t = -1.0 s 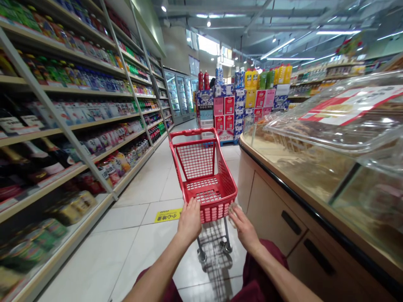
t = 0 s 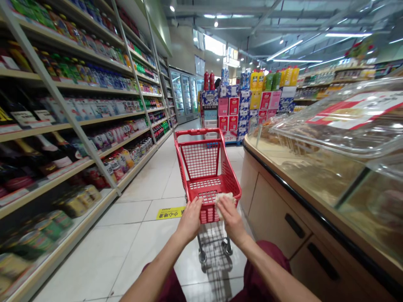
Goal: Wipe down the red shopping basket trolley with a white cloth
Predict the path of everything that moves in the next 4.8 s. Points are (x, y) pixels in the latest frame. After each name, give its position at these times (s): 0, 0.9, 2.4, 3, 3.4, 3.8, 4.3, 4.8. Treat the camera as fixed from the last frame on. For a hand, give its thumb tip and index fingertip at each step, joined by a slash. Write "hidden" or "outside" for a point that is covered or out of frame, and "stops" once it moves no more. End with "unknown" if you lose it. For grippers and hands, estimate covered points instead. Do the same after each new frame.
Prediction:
white cloth: (224, 200) (224, 199) (235, 197) (232, 199) (232, 199) (237, 195) (229, 199) (217, 201)
left hand: (196, 216)/(203, 200) (194, 219)/(204, 202) (199, 221)/(205, 203) (198, 223)/(204, 203) (195, 226)/(203, 203) stops
right hand: (227, 215)/(220, 205) (226, 198)/(220, 193) (236, 199)/(228, 191) (234, 203)/(226, 194) (234, 203)/(226, 194) (235, 201)/(229, 190) (230, 204)/(223, 192) (224, 209)/(213, 199)

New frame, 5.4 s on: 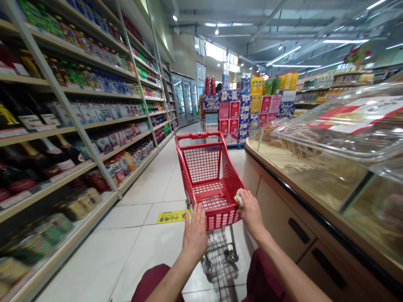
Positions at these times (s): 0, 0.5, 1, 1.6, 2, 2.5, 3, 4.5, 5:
red shopping basket trolley: (208, 182) (210, 182) (210, 182) (210, 182) (210, 182) (209, 181) (210, 182) (206, 187) (200, 188)
white cloth: (239, 198) (228, 204) (227, 204) (234, 202) (231, 202) (234, 200) (236, 199) (242, 211) (242, 210)
left hand: (200, 231)/(204, 209) (205, 228)/(206, 207) (205, 229)/(207, 207) (204, 228)/(207, 207) (206, 228)/(208, 207) (205, 229)/(207, 208) (200, 226)/(205, 206) (208, 212)/(213, 197) (209, 210)/(209, 194)
right hand: (238, 207)/(233, 194) (232, 211)/(223, 200) (235, 210)/(225, 199) (237, 208)/(230, 196) (237, 210)/(228, 198) (241, 208)/(232, 197) (236, 209)/(228, 196) (250, 224)/(239, 210) (251, 218)/(241, 202)

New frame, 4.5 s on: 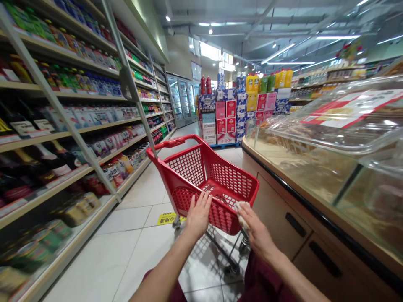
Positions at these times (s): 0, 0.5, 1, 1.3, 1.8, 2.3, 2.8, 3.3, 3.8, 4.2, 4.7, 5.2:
red shopping basket trolley: (205, 186) (198, 188) (197, 195) (197, 195) (197, 194) (196, 198) (198, 198) (199, 197) (199, 200) (198, 201) (198, 199) (200, 196)
white cloth: (241, 209) (241, 208) (256, 198) (249, 196) (252, 196) (241, 198) (252, 193) (239, 196) (196, 203) (182, 202) (194, 201) (214, 200)
left hand: (207, 212)/(212, 197) (208, 209)/(207, 193) (199, 214)/(200, 195) (203, 215)/(203, 197) (192, 211)/(190, 193) (199, 215)/(196, 196) (202, 220)/(199, 198) (199, 220)/(198, 198) (172, 214)/(174, 195) (144, 213)/(143, 193) (167, 213)/(166, 192) (192, 215)/(192, 194)
right hand: (248, 221)/(238, 208) (249, 216)/(239, 200) (256, 206)/(249, 192) (253, 205)/(245, 192) (253, 203)/(246, 189) (250, 205)/(241, 191) (258, 203)/(250, 189) (242, 200)/(233, 188) (207, 207)/(196, 194) (189, 207)/(179, 193) (204, 206)/(194, 193) (225, 206)/(214, 196)

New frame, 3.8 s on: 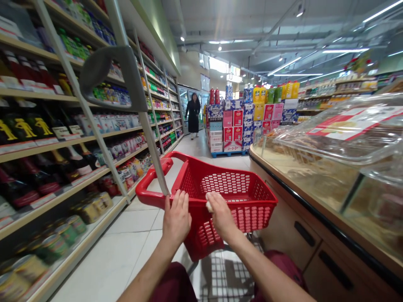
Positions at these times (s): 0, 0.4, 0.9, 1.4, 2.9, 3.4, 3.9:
white cloth: (209, 203) (197, 201) (207, 202) (225, 202) (265, 223) (253, 208) (241, 205)
left hand: (188, 211)/(190, 194) (165, 208)/(164, 190) (184, 210)/(184, 191) (205, 214)/(205, 195) (209, 216)/(210, 196) stops
right hand: (219, 207)/(209, 195) (203, 206)/(194, 193) (216, 206)/(207, 194) (236, 209)/(225, 198) (272, 231)/(260, 219) (261, 225)/(250, 215) (246, 221)/(236, 212)

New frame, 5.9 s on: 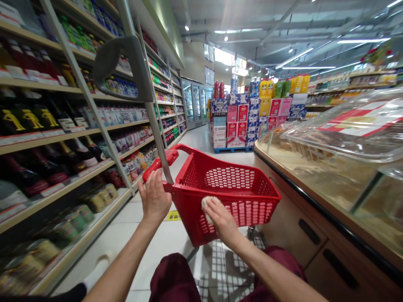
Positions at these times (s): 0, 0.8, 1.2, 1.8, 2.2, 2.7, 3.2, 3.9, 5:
white cloth: (207, 207) (176, 189) (206, 190) (204, 193) (231, 192) (230, 194) (250, 194) (243, 195) (212, 194)
left hand: (165, 191)/(163, 172) (160, 198)/(169, 180) (163, 197)/(170, 180) (171, 198)/(175, 180) (184, 197)/(185, 178) (195, 205)/(197, 186) (194, 205)/(196, 187) (196, 207)/(198, 187) (180, 202)/(185, 184)
right hand: (212, 217)/(203, 209) (181, 203)/(172, 195) (209, 194)/(200, 185) (209, 194)/(201, 186) (234, 195)/(226, 188) (240, 200)/(229, 191) (258, 203)/(248, 192) (250, 203)/(240, 190) (217, 196)/(206, 187)

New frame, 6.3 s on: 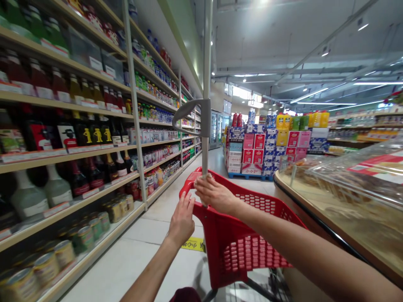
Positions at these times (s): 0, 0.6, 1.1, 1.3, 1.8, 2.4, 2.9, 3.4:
white cloth: (203, 184) (207, 168) (207, 223) (212, 238) (218, 244) (229, 229) (244, 242) (260, 226)
left hand: (186, 217)/(195, 198) (187, 219)/(197, 197) (188, 220)/(198, 199) (188, 220)/(198, 199) (191, 219)/(199, 199) (211, 227)/(220, 207) (215, 226)/(222, 206) (228, 228)/(232, 211)
right hand: (201, 192)/(192, 186) (206, 185)/(196, 178) (207, 235)/(198, 229) (210, 246)/(203, 242) (215, 252)/(207, 246) (231, 241)/(223, 234) (243, 246)/(234, 237) (264, 243)/(256, 230)

